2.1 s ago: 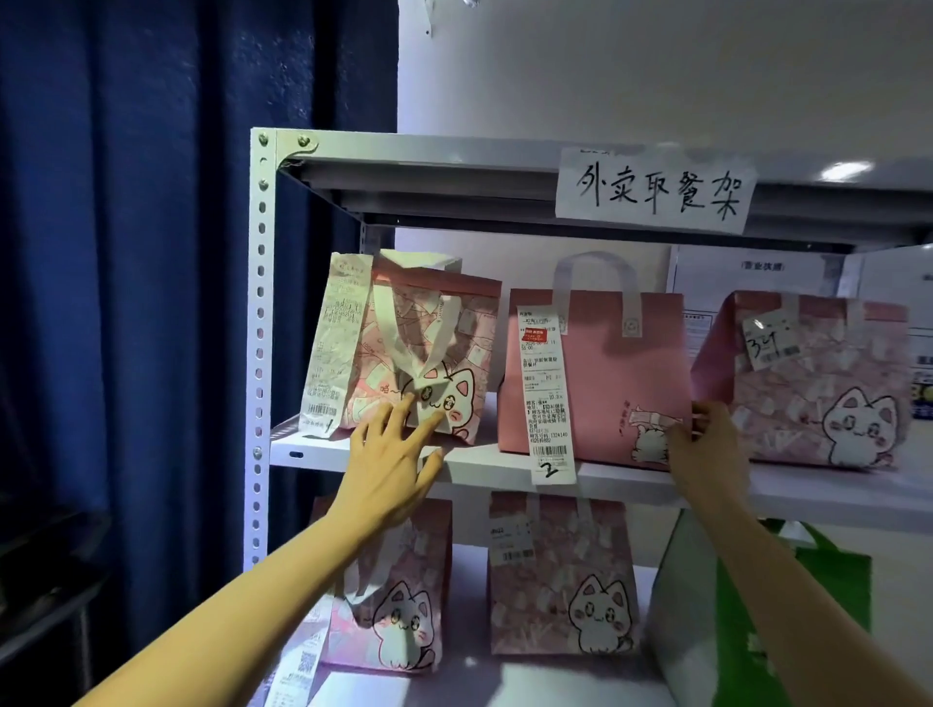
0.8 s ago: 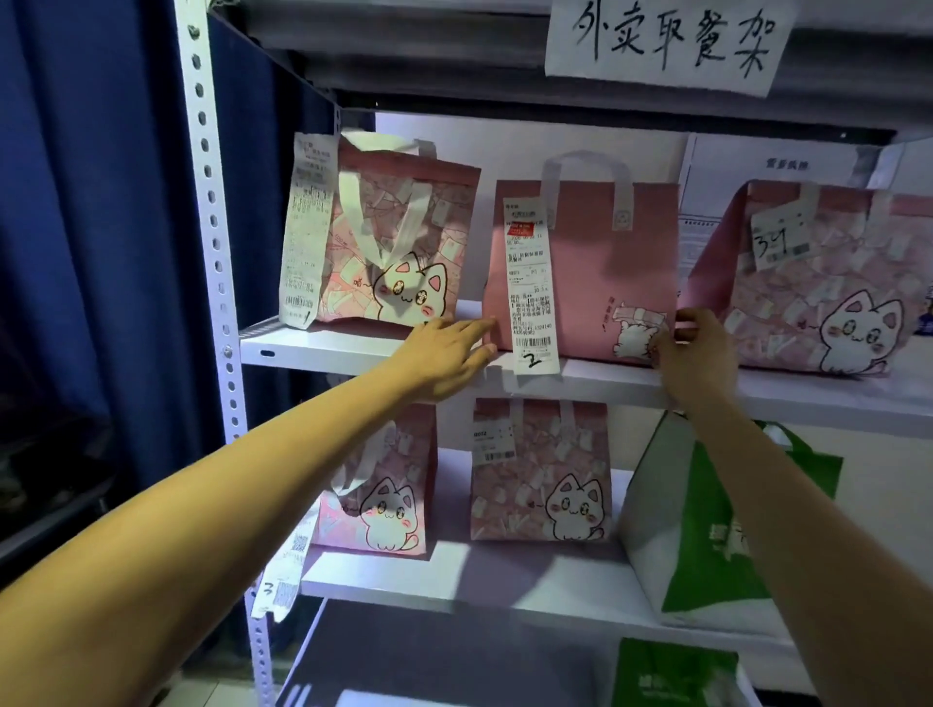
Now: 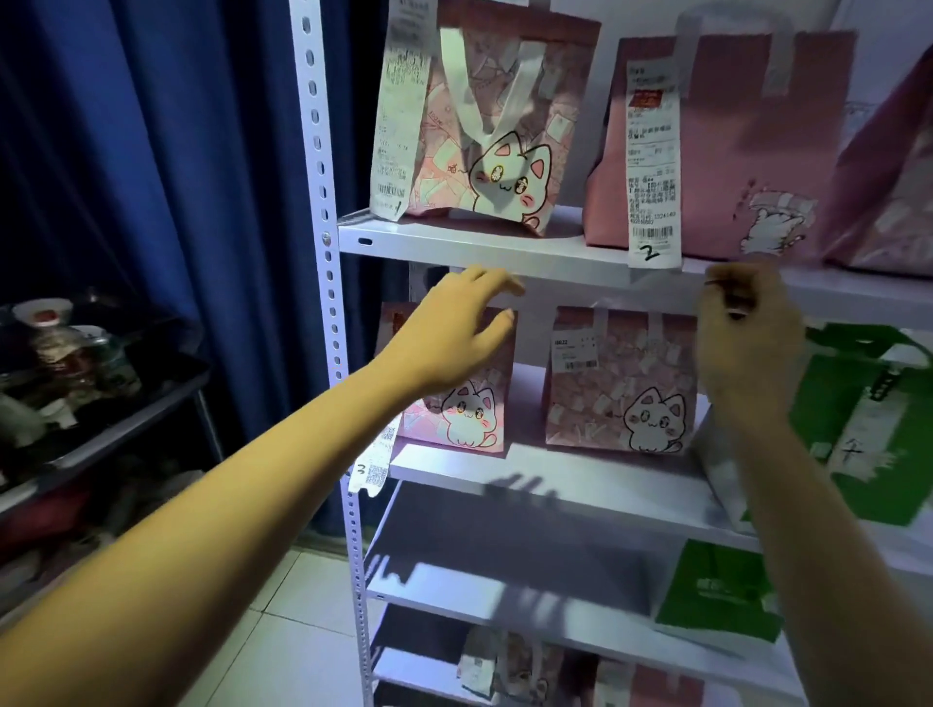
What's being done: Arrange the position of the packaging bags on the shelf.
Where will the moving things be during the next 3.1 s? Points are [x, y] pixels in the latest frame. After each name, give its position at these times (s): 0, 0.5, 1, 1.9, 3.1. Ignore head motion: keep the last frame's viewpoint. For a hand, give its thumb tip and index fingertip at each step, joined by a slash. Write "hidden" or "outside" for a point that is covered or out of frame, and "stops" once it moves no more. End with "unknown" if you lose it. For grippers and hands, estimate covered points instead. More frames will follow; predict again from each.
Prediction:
pink cat bag with long receipt marked 3: [452, 391] [452, 391] [445, 377] [482, 429] outside
left hand: [504, 315]/[517, 295] [418, 397]/[425, 368] [393, 400]/[370, 368] [397, 433]/[403, 434] outside
right hand: [704, 290]/[705, 273] [552, 388]/[546, 375] [504, 393]/[504, 386] [569, 440]/[562, 436] outside

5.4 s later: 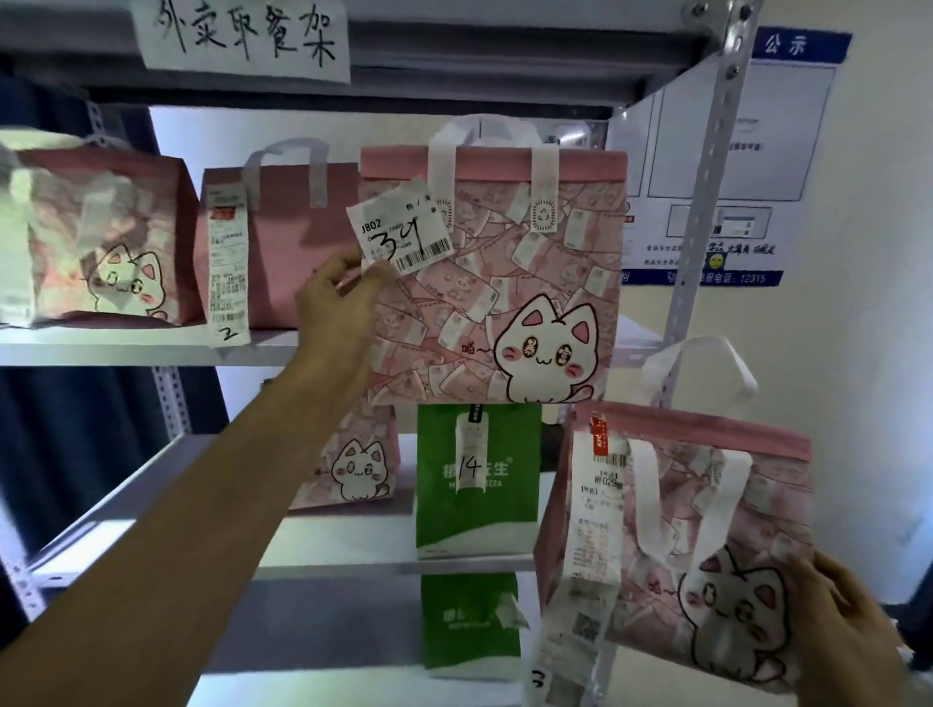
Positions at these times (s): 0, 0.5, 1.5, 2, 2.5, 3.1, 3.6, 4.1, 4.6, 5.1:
pink cat bag with long receipt marked 3: hidden [708, 547] [570, 256] [518, 256] [515, 253] [520, 247] stops
pink cat bag with label marked 34: hidden [332, 440] [267, 582] [350, 533] [367, 540] [364, 541] [295, 620] outside [274, 655] [268, 627]

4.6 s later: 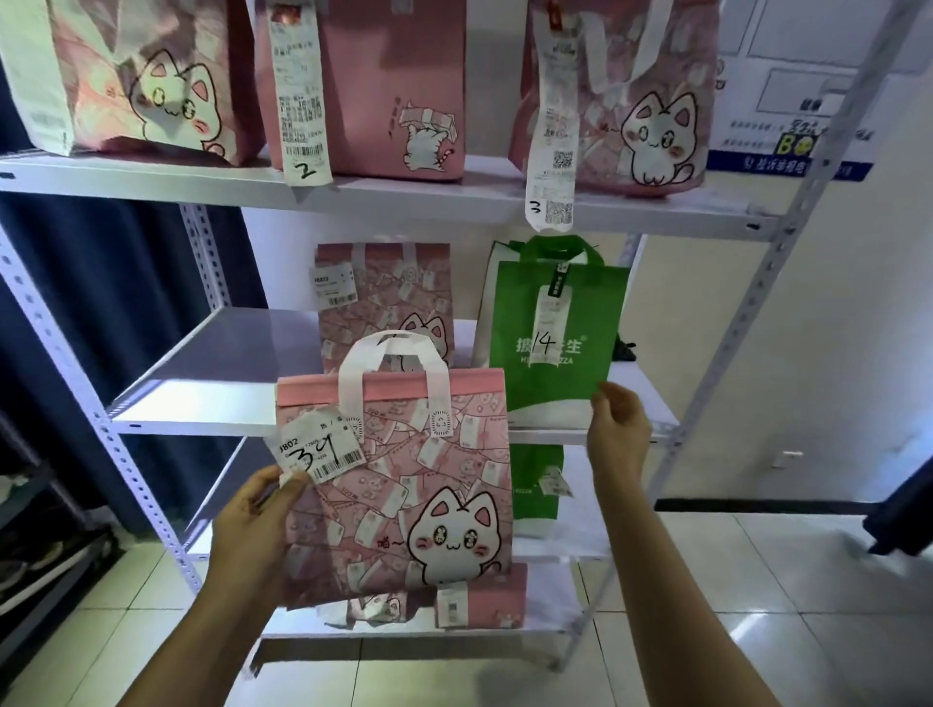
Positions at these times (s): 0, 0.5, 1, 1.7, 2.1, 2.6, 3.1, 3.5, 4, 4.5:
pink cat bag with label marked 34: [397, 485] [379, 473] [351, 473] [179, 526] [50, 553] outside [25, 548] [64, 519] [79, 515] [65, 529]
green pizza bag marked 14: [554, 338] [555, 339] [562, 348] [421, 388] [293, 380] [207, 346] [201, 306] [204, 294] [201, 308] [192, 301]
left hand: [304, 473]/[304, 467] [291, 468]/[290, 461] [262, 469]/[263, 462] [71, 521]/[79, 516] outside outside outside outside outside outside
right hand: [600, 393]/[598, 381] [607, 346]/[608, 339] [620, 379]/[613, 373] [493, 413]/[482, 408] [368, 391]/[353, 388] [270, 351]/[273, 347] [262, 315]/[259, 311] [266, 308]/[261, 294] [250, 318]/[251, 309] [256, 330]/[258, 323]

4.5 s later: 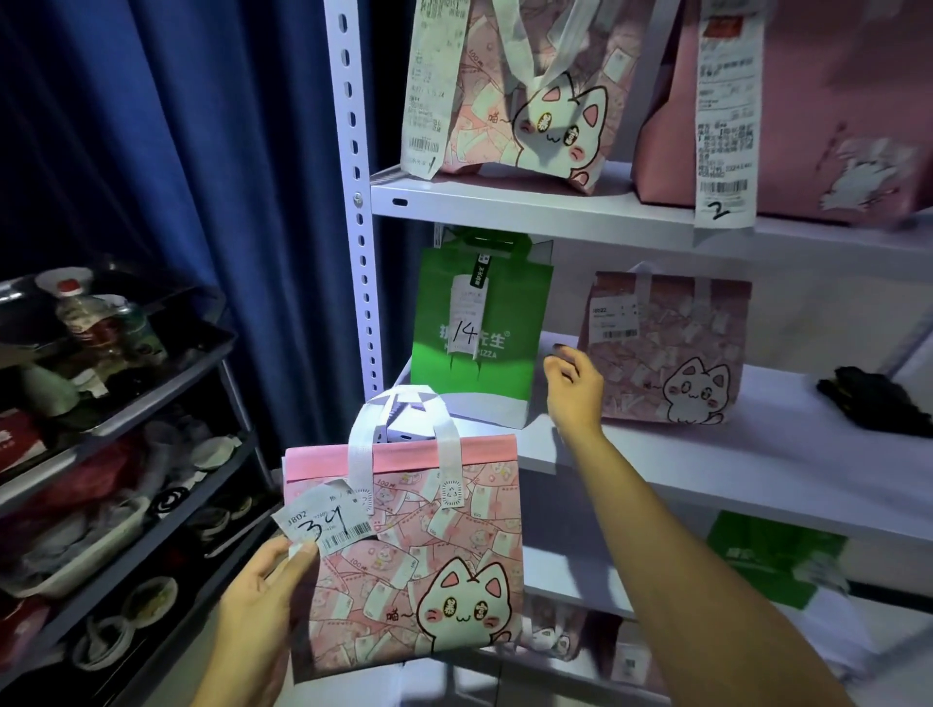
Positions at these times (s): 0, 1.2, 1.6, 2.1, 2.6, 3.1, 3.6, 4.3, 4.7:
pink cat bag with label marked 34: [404, 554] [568, 444] [595, 419] [635, 395] [619, 367] [618, 371] [661, 381] [653, 374] [649, 365]
pink cat bag with J8022 label: [666, 350] [684, 347] [749, 363] [892, 401] [903, 401] stops
left hand: [312, 548]/[319, 541] [535, 425]/[532, 420] [568, 394]/[557, 386] [601, 371]/[598, 367] [592, 349]/[585, 337] [587, 341]/[572, 328] [688, 378]/[668, 341] [698, 482]/[703, 430] [700, 466]/[693, 421]
right hand: [553, 364]/[550, 355] [733, 375]/[732, 374] [800, 388]/[795, 391] outside outside outside outside outside outside

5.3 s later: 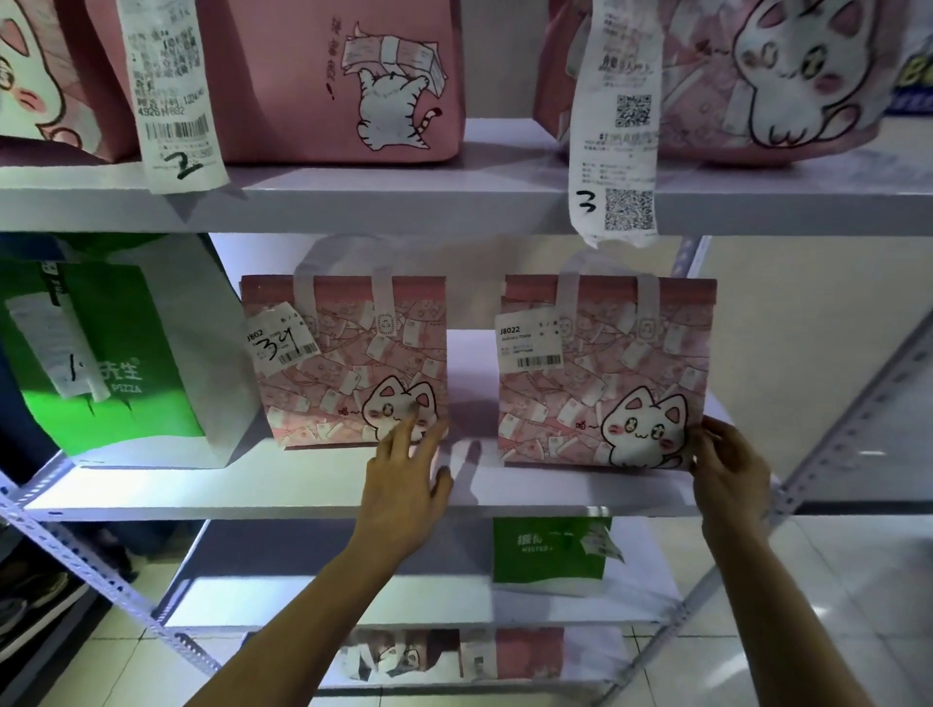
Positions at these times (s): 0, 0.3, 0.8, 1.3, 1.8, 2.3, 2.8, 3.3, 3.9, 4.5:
pink cat bag with J8022 label: [605, 372] [624, 400] [697, 477] outside outside [390, 562] [398, 508] [407, 511] [400, 515] [417, 499]
left hand: [451, 464]/[445, 415] [514, 477]/[514, 423] [542, 552]/[554, 504] outside outside [298, 681]/[296, 631] [326, 617]/[319, 582] [321, 607]/[317, 572] [317, 613]/[321, 580] [324, 616]/[325, 582]
right hand: [697, 433]/[690, 421] [732, 469]/[723, 463] [828, 628]/[811, 608] outside outside [466, 617]/[456, 609] [450, 581]/[448, 569] [447, 580]/[445, 567] [458, 589]/[455, 571] [451, 598]/[445, 579]

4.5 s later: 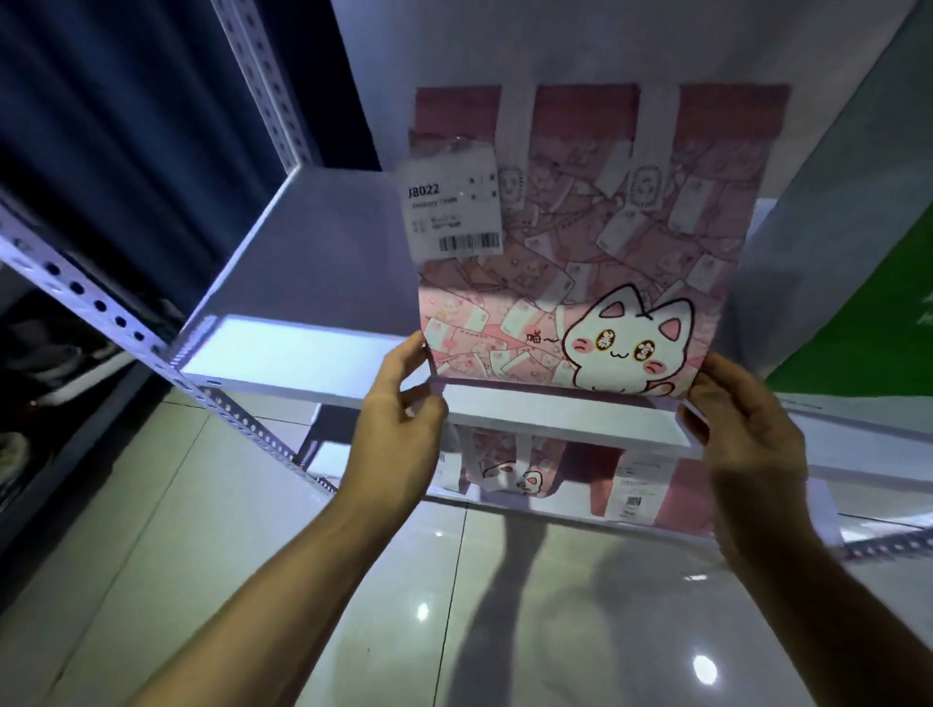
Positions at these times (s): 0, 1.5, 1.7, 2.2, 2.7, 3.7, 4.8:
pink cat bag with J8022 label: [583, 245] [570, 267] stops
pink cat bag with blue sticker and receipt 046: [484, 459] [484, 459] [484, 459] [480, 481] [506, 652] hidden hidden
left hand: [436, 387]/[439, 326] [399, 470]/[400, 444] [402, 458]/[405, 428] [404, 467]/[417, 459] [377, 619]/[397, 616] unknown
right hand: [699, 393]/[687, 357] [535, 487]/[546, 473] [534, 478]/[545, 477] [562, 494]/[550, 485] [640, 659]/[618, 638] unknown

